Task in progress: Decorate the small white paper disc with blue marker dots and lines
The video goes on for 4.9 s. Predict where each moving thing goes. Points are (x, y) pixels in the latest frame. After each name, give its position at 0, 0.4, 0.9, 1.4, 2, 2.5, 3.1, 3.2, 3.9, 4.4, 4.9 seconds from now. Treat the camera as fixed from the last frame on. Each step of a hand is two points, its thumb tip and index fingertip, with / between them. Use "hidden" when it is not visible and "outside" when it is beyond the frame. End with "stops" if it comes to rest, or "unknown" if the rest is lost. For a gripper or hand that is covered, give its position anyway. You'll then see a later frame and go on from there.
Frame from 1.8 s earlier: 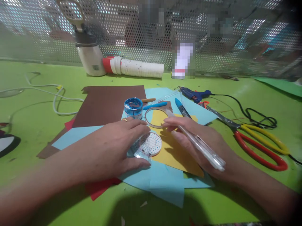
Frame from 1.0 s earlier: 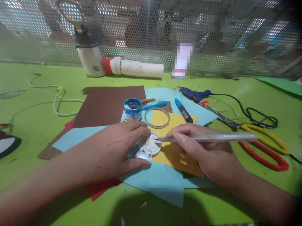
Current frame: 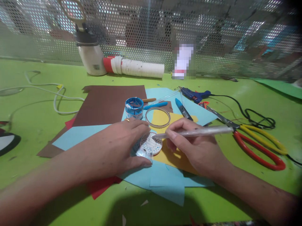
right hand: (166, 131)/(169, 138) (166, 132)/(167, 138) (167, 131)/(169, 138) (165, 133)/(165, 139) (165, 135)/(164, 140) (163, 134)/(161, 139) stops

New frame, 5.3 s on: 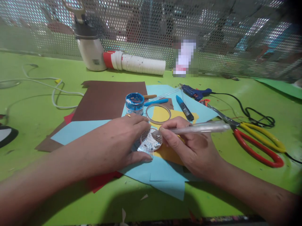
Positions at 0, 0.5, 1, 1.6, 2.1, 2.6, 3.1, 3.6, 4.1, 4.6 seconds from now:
silver pen: (193, 129) (194, 131) (193, 130) (194, 130) (193, 130) (193, 130) (192, 131) (194, 133) (198, 136) (201, 137)
right hand: (163, 131)/(161, 136) (162, 131)/(161, 134) (163, 133)/(161, 136) (163, 131)/(161, 134) (163, 132)/(161, 135) (162, 132)/(161, 135) (163, 133)/(161, 135) (164, 134)/(162, 138) (163, 138)/(163, 144) (166, 140)/(165, 146)

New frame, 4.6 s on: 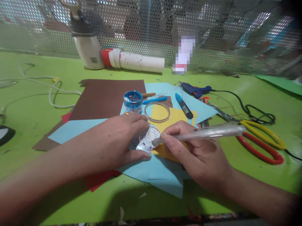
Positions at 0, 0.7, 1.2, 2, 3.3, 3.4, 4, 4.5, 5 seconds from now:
silver pen: (199, 135) (208, 125) (206, 128) (198, 128) stops
clear plastic ruler: (142, 143) (137, 137) (142, 143) stops
left hand: (148, 154)/(149, 132) (147, 152)/(148, 120) (150, 157)/(154, 129) (151, 156)/(153, 131) (152, 156)/(153, 131) (151, 155)/(154, 131) (151, 156)/(153, 131) (152, 156)/(153, 133) (151, 155)/(151, 134)
right hand: (164, 138)/(163, 144) (175, 125)/(173, 133) (173, 130)/(170, 134) (168, 130)/(166, 133) stops

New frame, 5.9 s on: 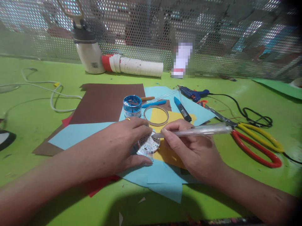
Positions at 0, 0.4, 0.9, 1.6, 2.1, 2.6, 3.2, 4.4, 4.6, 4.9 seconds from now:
silver pen: (192, 132) (191, 132) (190, 133) (193, 136) (196, 137) (197, 138) (197, 138) (212, 136) (207, 136) (203, 138)
clear plastic ruler: (143, 148) (143, 148) (143, 148) (143, 148) (143, 148) (143, 148) (142, 148) (135, 144) stops
left hand: (150, 159)/(152, 136) (150, 158)/(152, 136) (150, 159)/(152, 136) (150, 160)/(150, 138) (149, 159)/(153, 135) (149, 158)/(152, 136) (149, 159)/(152, 135) (144, 159)/(150, 126) stops
right hand: (165, 133)/(163, 138) (164, 133)/(162, 137) (164, 133)/(162, 139) (165, 137)/(164, 143) (166, 138)/(164, 146) (167, 140)/(165, 147) (166, 139)/(165, 146) (174, 133)/(173, 140) (170, 135)/(168, 140) (168, 137)/(165, 138)

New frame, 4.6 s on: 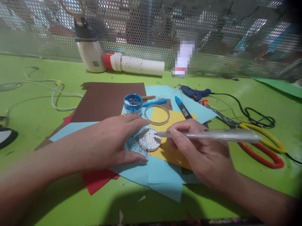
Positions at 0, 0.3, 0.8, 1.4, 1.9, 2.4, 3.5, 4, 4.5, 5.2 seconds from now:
silver pen: (208, 136) (204, 137) (199, 137) (191, 135) (192, 134) (190, 135) (188, 134) (188, 135) (188, 138) (189, 141)
left hand: (146, 158)/(151, 126) (144, 158)/(150, 126) (144, 158)/(148, 131) (145, 158)/(146, 134) (145, 158)/(147, 133) (145, 159)/(147, 132) (145, 158)/(148, 133) stops
right hand: (171, 134)/(169, 139) (168, 136)/(166, 137) (166, 137)/(163, 137) (163, 135)/(160, 138) (163, 135)/(160, 137) (161, 135)/(159, 138) (161, 135)/(159, 138) (160, 135)/(158, 139) (158, 138)/(156, 140) (157, 141)/(155, 142)

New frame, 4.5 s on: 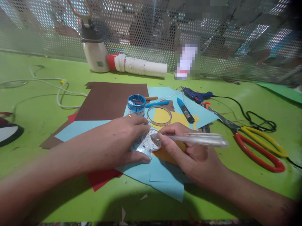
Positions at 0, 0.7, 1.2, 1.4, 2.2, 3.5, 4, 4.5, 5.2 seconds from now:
silver pen: (191, 139) (192, 142) (194, 143) (196, 143) (198, 144) (193, 136) (169, 139) (184, 133) (198, 126)
white dotted paper disc: (151, 140) (151, 140) (151, 140) (151, 140) (151, 140) (151, 140) (152, 139) (162, 129) (170, 123)
clear plastic ruler: (142, 145) (142, 145) (142, 145) (142, 145) (142, 145) (129, 141) (130, 137) (131, 133) (134, 134)
left hand: (147, 157)/(149, 133) (148, 158)/(150, 134) (148, 157)/(147, 137) (147, 158)/(148, 136) (148, 158)/(149, 134) (134, 157)/(143, 129) (136, 154)/(143, 125) (135, 151)/(144, 123) (131, 150)/(149, 121)
right hand: (162, 138)/(159, 140) (161, 140)/(158, 142) (164, 142)/(160, 144) (164, 143)/(160, 146) (166, 142)/(163, 148) (175, 129)/(169, 122) (151, 150)/(153, 128) (166, 142)/(166, 122) (180, 126)/(173, 117)

